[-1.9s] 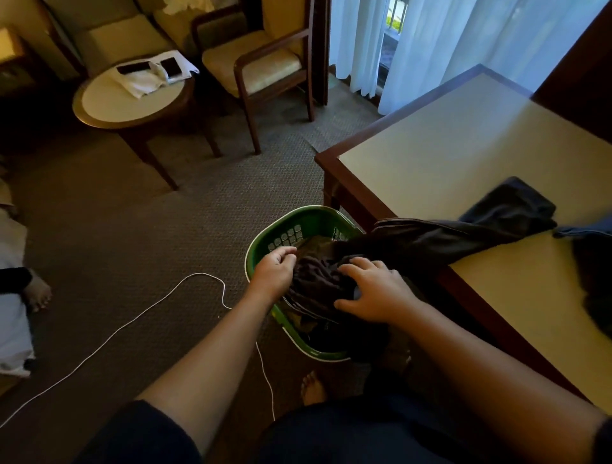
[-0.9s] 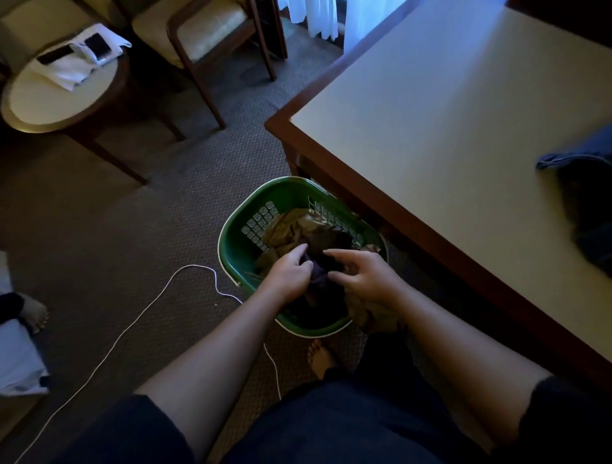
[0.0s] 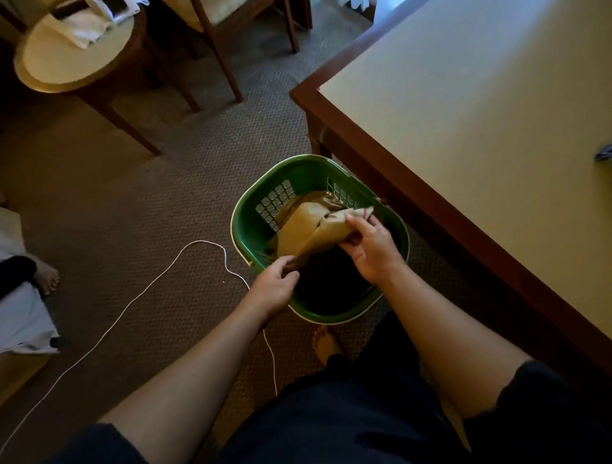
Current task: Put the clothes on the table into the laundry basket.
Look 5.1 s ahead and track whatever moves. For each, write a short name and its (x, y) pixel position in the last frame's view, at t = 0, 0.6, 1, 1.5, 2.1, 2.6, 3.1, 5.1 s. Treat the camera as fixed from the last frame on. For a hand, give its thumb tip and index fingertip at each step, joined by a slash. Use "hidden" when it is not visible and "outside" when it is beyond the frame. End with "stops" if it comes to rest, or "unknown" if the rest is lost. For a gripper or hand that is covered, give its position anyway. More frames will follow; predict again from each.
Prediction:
tan garment with red stripe: (320, 230) (297, 232) (318, 245) (318, 251) (307, 259) (320, 231) (320, 231) hidden
left hand: (296, 271)/(299, 256) (307, 249)/(296, 236) (324, 255)/(292, 234) (323, 258)/(304, 243) (330, 275)/(309, 264) (311, 222)/(298, 201) (382, 172)/(373, 130) unknown
right hand: (346, 220)/(346, 211) (328, 245)/(320, 226) (325, 240)/(307, 216) (329, 252)/(313, 234) (335, 272)/(329, 246) (328, 225)/(324, 199) (395, 194)/(409, 140) unknown

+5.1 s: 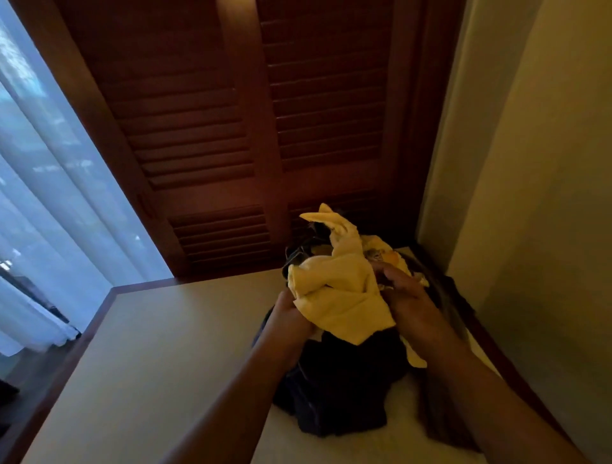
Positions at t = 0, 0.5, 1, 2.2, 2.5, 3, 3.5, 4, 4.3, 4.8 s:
bunch of pale yellow clothes: (339, 285) (307, 303) (286, 330) outside outside outside outside outside outside outside
dark grey trousers: hidden (394, 272) (394, 272) outside (317, 452) outside outside outside outside outside
left hand: (329, 295)/(333, 292) (274, 329)/(280, 330) (230, 309)/(244, 318) outside outside outside outside outside outside outside
right hand: (368, 278)/(354, 263) (335, 313)/(335, 297) (326, 298)/(336, 269) (247, 432)/(248, 460) (334, 448)/(383, 387) outside/(361, 420) outside outside outside outside

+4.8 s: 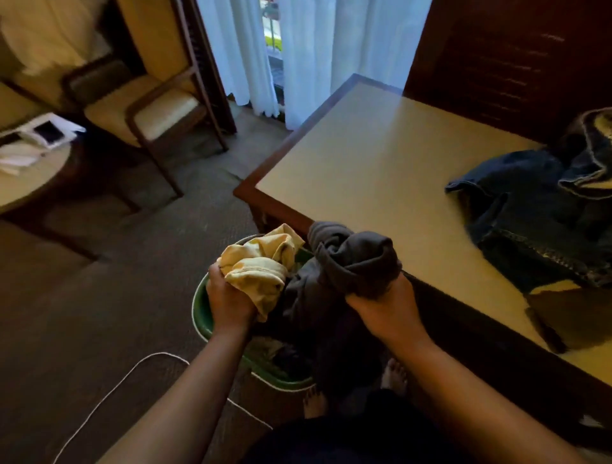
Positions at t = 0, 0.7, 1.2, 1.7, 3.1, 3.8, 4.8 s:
bunch of pale yellow clothes: (260, 268) (251, 303) stops
dark grey trousers: (339, 282) (274, 306) (299, 318) (293, 312) hidden hidden hidden
blue jeans: (540, 210) (540, 210) (540, 210) (540, 210) (540, 210) (484, 238) (459, 244)
left hand: (254, 269)/(232, 263) (248, 295)/(235, 280) (294, 327)/(286, 313) (295, 336)/(282, 315) (479, 227)/(493, 203) outside (564, 195)/(517, 196)
right hand: (343, 291)/(351, 268) (276, 304)/(299, 265) (338, 318)/(362, 307) (316, 312)/(319, 314) (506, 230)/(509, 212) outside outside/(601, 177)

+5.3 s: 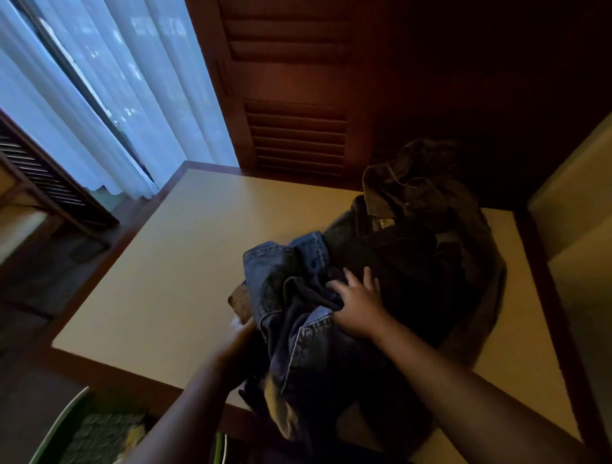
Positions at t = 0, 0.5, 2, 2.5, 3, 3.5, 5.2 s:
blue jeans: (301, 335) (198, 365) outside stops
khaki brown trousers: (449, 220) (449, 220) (449, 220) (449, 220) (450, 215) (455, 255) (319, 320)
left hand: (271, 308)/(260, 300) (127, 375)/(137, 375) (175, 384)/(183, 354) (391, 276)/(392, 258) (440, 224)/(450, 224) (469, 260)/(494, 250) unknown
right hand: (320, 309)/(325, 283) (180, 346)/(206, 350) (187, 400)/(194, 365) (426, 278)/(442, 258) (473, 257)/(460, 247) (482, 292)/(510, 216) (335, 308)/(333, 267)

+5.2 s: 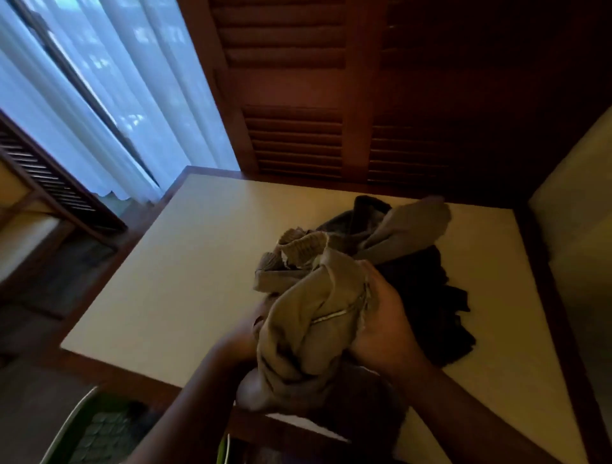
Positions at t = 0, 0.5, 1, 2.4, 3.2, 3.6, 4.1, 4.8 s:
khaki brown trousers: (311, 320) (178, 415) outside outside (122, 457) stops
black collared shirt: (421, 297) (421, 297) (421, 297) (421, 297) (421, 297) (421, 297) (368, 286) (326, 307)
right hand: (324, 309)/(321, 268) outside/(161, 373) outside outside outside/(130, 426) (261, 354)/(271, 311) (382, 279)/(416, 241) (372, 299)/(355, 278)

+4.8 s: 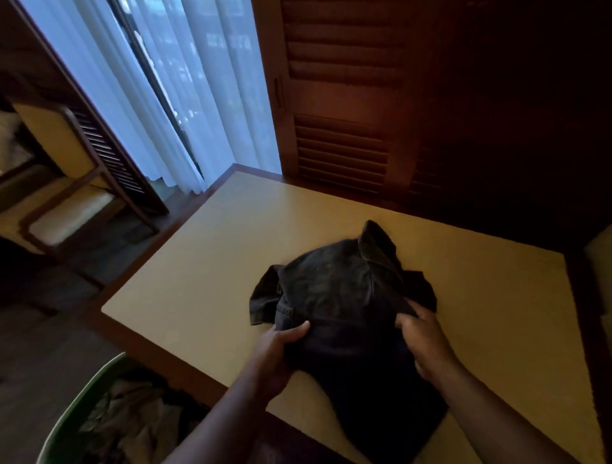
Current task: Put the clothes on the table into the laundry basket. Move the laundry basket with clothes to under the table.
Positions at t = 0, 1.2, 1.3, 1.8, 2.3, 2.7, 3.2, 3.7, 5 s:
black collared shirt: (349, 320) (102, 441) (99, 441) (124, 436) (186, 430) (204, 430) (219, 422) (198, 433) (198, 432)
left hand: (314, 331)/(312, 321) outside outside (61, 450)/outside (155, 453)/(124, 415) (173, 435)/(138, 418) (181, 421)/(154, 411) (175, 445)/(133, 438) (174, 445)/(158, 453)
right hand: (395, 321)/(381, 296) outside/(75, 416) outside/(72, 421) (87, 423)/(57, 391) (179, 440)/(150, 412) (186, 425)/(166, 408) (191, 415)/(182, 403) (182, 451)/(172, 415) (176, 429)/(172, 411)

